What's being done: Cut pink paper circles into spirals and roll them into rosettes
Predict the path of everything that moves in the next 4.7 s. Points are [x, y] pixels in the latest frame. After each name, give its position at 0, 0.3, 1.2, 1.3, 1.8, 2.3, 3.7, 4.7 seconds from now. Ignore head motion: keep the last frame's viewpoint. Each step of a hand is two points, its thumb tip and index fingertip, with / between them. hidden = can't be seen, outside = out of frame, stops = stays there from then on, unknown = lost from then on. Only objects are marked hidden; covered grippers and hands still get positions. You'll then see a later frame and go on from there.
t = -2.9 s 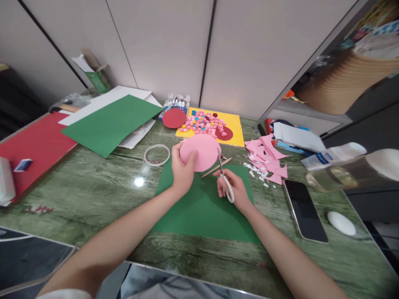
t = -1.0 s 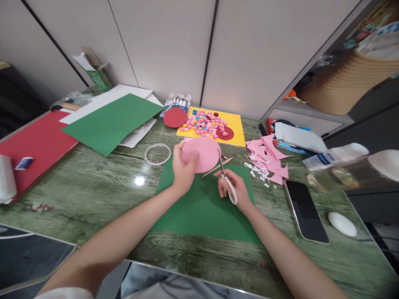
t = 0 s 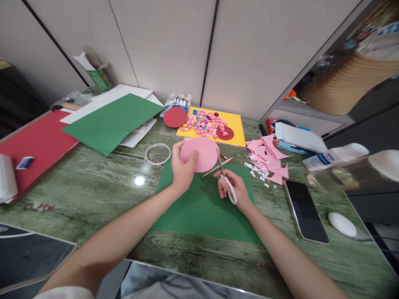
pink paper circle: [199, 154] [200, 154] [207, 146] [205, 146] [205, 148] [203, 145] [202, 148] [203, 149]
left hand: [197, 151]/[188, 144] [197, 152]/[189, 144] [205, 155]/[199, 147] [206, 156]/[197, 147] [204, 157]/[195, 148] [201, 153]/[192, 145] stops

